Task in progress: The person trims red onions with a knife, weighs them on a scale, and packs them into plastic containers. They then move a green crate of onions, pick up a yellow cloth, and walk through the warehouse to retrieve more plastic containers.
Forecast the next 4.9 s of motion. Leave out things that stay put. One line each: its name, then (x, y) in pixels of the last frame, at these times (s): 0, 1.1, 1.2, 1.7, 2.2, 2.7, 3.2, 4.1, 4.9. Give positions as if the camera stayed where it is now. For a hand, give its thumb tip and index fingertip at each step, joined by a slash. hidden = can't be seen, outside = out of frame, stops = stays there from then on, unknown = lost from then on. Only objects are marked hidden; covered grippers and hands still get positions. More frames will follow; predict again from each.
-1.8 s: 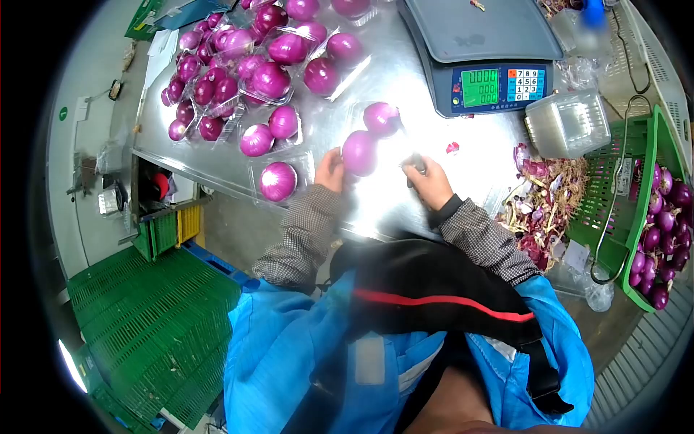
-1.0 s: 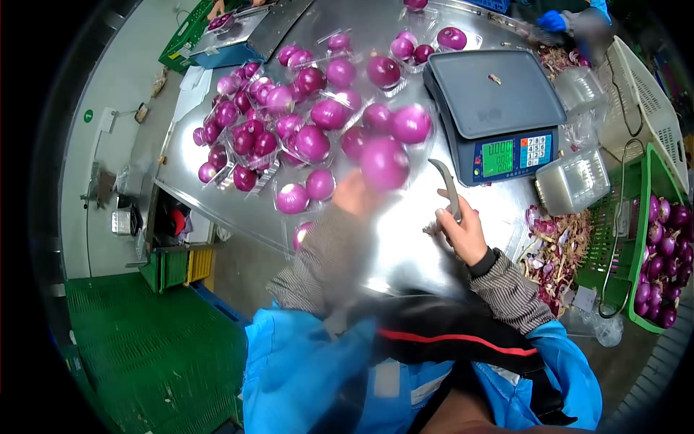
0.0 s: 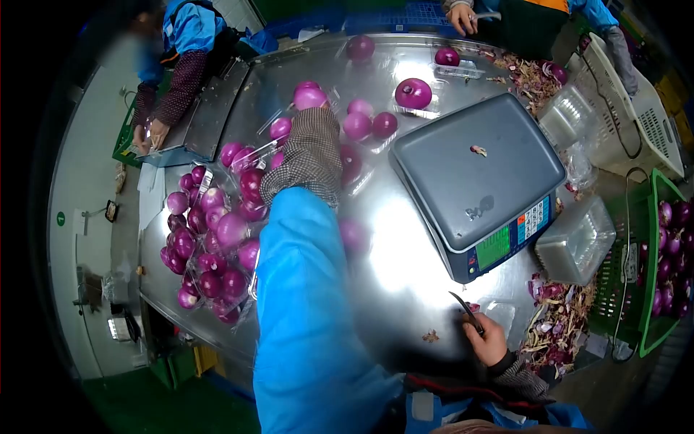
curved knife: (470, 314) (481, 364) (489, 362) (565, 377) (596, 365) (637, 368) (615, 386) (600, 388) (598, 397)
red onion: hidden hidden hidden hidden (646, 260) (671, 328) (622, 392) (595, 380) (590, 396)
left hand: (326, 88)/(316, 88) (451, 298)/(451, 284) (493, 302)/(495, 287) (665, 312)/(677, 307) (639, 276)/(649, 268) unknown
right hand: (467, 328)/(467, 317) (492, 373)/(493, 371) (492, 376)/(496, 373) (565, 381)/(571, 375) (592, 373)/(596, 367) (632, 376)/(635, 370) (614, 388)/(625, 381) (596, 395)/(608, 385) (594, 398)/(605, 388)

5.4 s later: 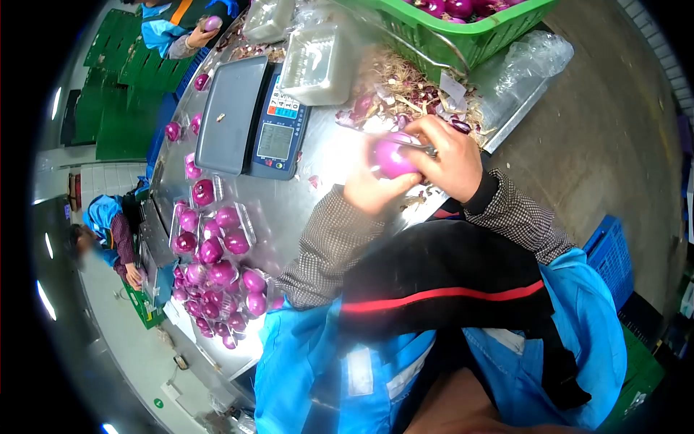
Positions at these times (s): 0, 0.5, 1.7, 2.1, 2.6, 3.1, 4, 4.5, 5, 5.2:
curved knife: (412, 145) (383, 152) (487, 98) (511, 89) (466, 54) (452, 98) (441, 119) (425, 134) (409, 155) (392, 167)
red onion: (396, 156) (381, 176) hidden (338, 175) (338, 175) (338, 175) (338, 175) (338, 175) (338, 175) (326, 167)
red onion: hidden hidden hidden outside (447, 54) (398, 105) (419, 135) (371, 180) (360, 184) (359, 180)
left hand: (422, 183)/(392, 136) (396, 202)/(372, 161) (464, 5)/outside outside (464, 48)/(446, 35) (392, 87)/(393, 85) (442, 153)/(417, 107) (389, 189)/(357, 160) (341, 204)/(321, 201) (349, 202)/(343, 199)
right hand: (410, 147)/(416, 132) (389, 167)/(387, 153) (495, 101)/(500, 98) (519, 87)/(523, 89) (495, 69)/(493, 46) (454, 119)/(452, 82) (459, 123)/(452, 106) (437, 155)/(430, 140) (420, 166)/(413, 159) (407, 176)/(403, 170)

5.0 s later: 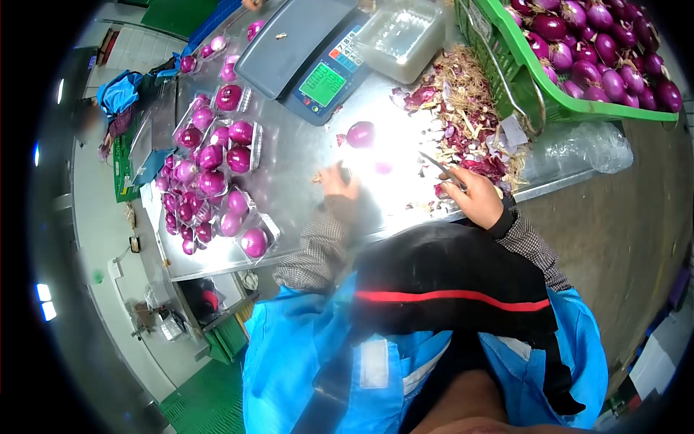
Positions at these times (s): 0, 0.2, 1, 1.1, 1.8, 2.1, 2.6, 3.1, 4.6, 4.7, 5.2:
curved knife: (445, 170) (424, 173) (464, 168) (472, 165) (504, 155) (495, 146) (521, 156) (546, 166) (441, 125) (434, 125) (390, 143)
clear plastic tray: (372, 151) (372, 149) (290, 49) (317, 12) stops
red onion: (361, 135) (361, 135) (288, 37) (320, 1) stops
red onion: (383, 165) (385, 162) (289, 53) (310, 23) stops
red onion: hidden hidden hidden hidden hidden hidden hidden hidden (407, 139) (400, 139) (379, 140)
left hand: (357, 174)/(339, 162) (365, 177)/(361, 171) (270, 73)/(266, 66) (276, 70)/(263, 61) outside (563, 39)/(559, 29) (560, 53)/(559, 37) (568, 62)/(562, 42) (402, 176)/(392, 105) (403, 176)/(394, 106) (397, 164)/(388, 123)
right hand: (449, 186)/(446, 176) (433, 188)/(432, 180) (462, 176)/(464, 171) (472, 172)/(474, 168) (513, 158)/(511, 152) (497, 158)/(496, 148) (512, 165)/(508, 160) (548, 170)/(546, 164) (434, 132)/(410, 134) (429, 131)/(402, 141) (428, 146)/(425, 138)

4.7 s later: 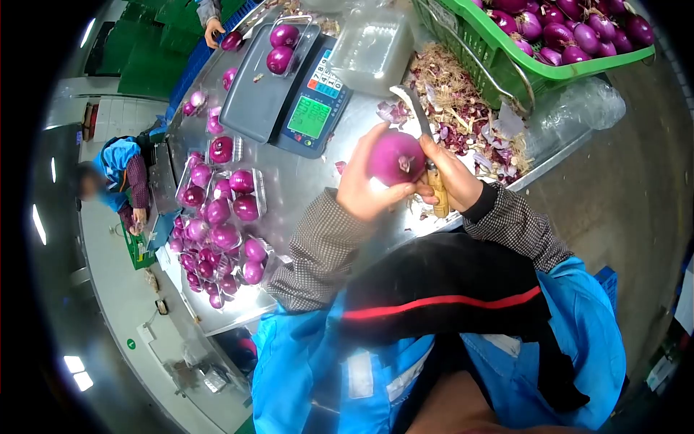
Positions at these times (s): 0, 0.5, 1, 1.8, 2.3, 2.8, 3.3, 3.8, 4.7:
curved knife: (426, 132) (387, 163) (427, 141) (311, 50) (302, 5) outside (335, 6) (363, 95) (373, 147)
clear plastic tray: (285, 47) (285, 47) (285, 47) (285, 47) (285, 47) (285, 47) (275, 50) (267, 68) (265, 66)
red onion: (284, 36) (284, 36) (284, 36) (284, 36) (276, 37) outside (325, 32) (353, 114) (379, 162)
red onion: (279, 60) (279, 60) (279, 60) (279, 60) (279, 60) (274, 61) (269, 62) (264, 80) (264, 77)
red onion: (396, 158) (375, 166) (388, 170) (276, 141) (220, 95) (257, 22) (258, 44) (258, 44) (270, 53)
left hand: (409, 191)/(383, 124) (400, 181)/(381, 143) (404, 194)/(383, 147) (321, 155)/(289, 132) (266, 109)/(237, 99) (285, 30)/(263, 20) (272, 70)/(263, 56) (226, 133)/(224, 130) (252, 86)/(257, 85)
right hand: (423, 140)/(399, 156) (426, 156)/(420, 148) (451, 141)/(435, 118) (314, 68)/(323, 52) (267, 46)/(278, 26) outside (319, 29)/(334, 18) (349, 123)/(356, 90) (378, 172)/(380, 143)

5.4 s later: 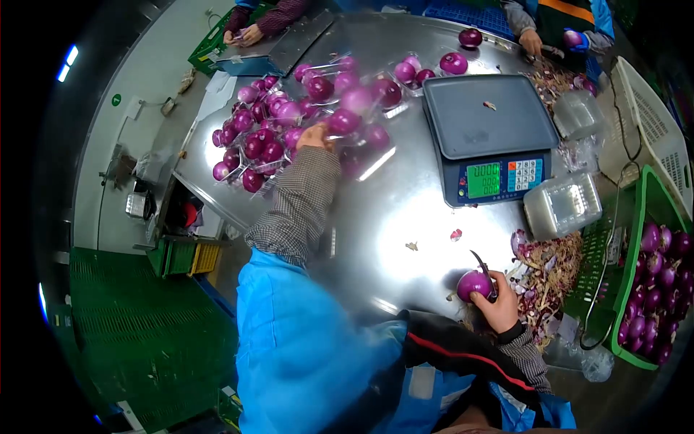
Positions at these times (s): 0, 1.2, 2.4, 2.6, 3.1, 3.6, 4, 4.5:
curved knife: (485, 272) (476, 255) (525, 329) (533, 327) (512, 294) (540, 330) (560, 343) (561, 356)
clear plastic tray: (352, 111) (285, 85) hidden hidden hidden hidden hidden hidden
red onion: (474, 286) (471, 264) (514, 330) (521, 324) (486, 280) stops
clear plastic tray: (564, 204) (564, 204) (580, 225) (521, 251) (479, 266) (488, 284) stops
red onion: hidden hidden hidden hidden hidden hidden (608, 291) (659, 295)
left hand: (321, 126)/(325, 124) (310, 67)/(304, 64) (578, 229)/(571, 220) (513, 258)/(512, 259) (460, 306)/(468, 295) (637, 303)/(650, 305) (604, 300)/(609, 298) (658, 307)/(664, 279)
right hand: (474, 296)/(488, 274) (464, 271)/(481, 254) (513, 336)/(526, 325) (519, 332)/(535, 319) (507, 302)/(513, 293) (539, 338)/(538, 334) (558, 348)/(558, 343) (557, 365)/(561, 360)

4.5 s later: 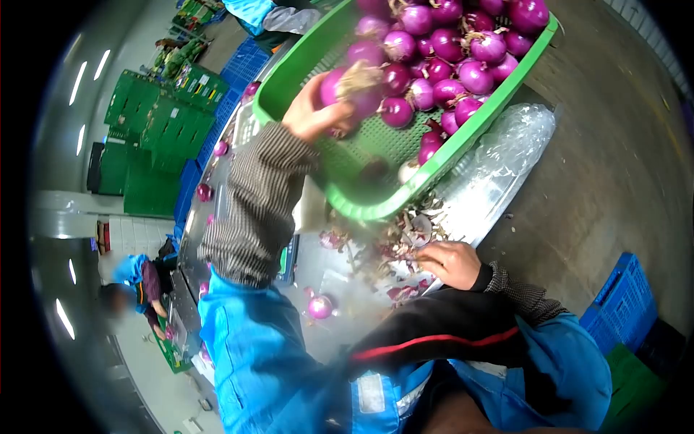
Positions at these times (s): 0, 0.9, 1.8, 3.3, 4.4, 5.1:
curved knife: (412, 258) (362, 274) (345, 291) (349, 283) (330, 275) (326, 293)
red onion: (320, 307) (320, 307) (320, 307) (320, 307) (213, 249) (218, 243)
clear plastic tray: (320, 305) hidden hidden (320, 309) (223, 253) (227, 248)
red onion: (349, 93) (325, 299) (335, 294) (317, 309) (229, 255) (234, 250)
left hand: (350, 105)/(344, 75) (312, 316)/(321, 266) (330, 308)/(334, 272) (307, 313)/(301, 303) (222, 268)/(224, 264) (231, 264)/(232, 259)
right hand: (424, 264)/(422, 256) (378, 280)/(365, 265) (374, 285)/(366, 280) (348, 292)/(349, 277) (336, 293)/(338, 287) (329, 304)/(335, 299)

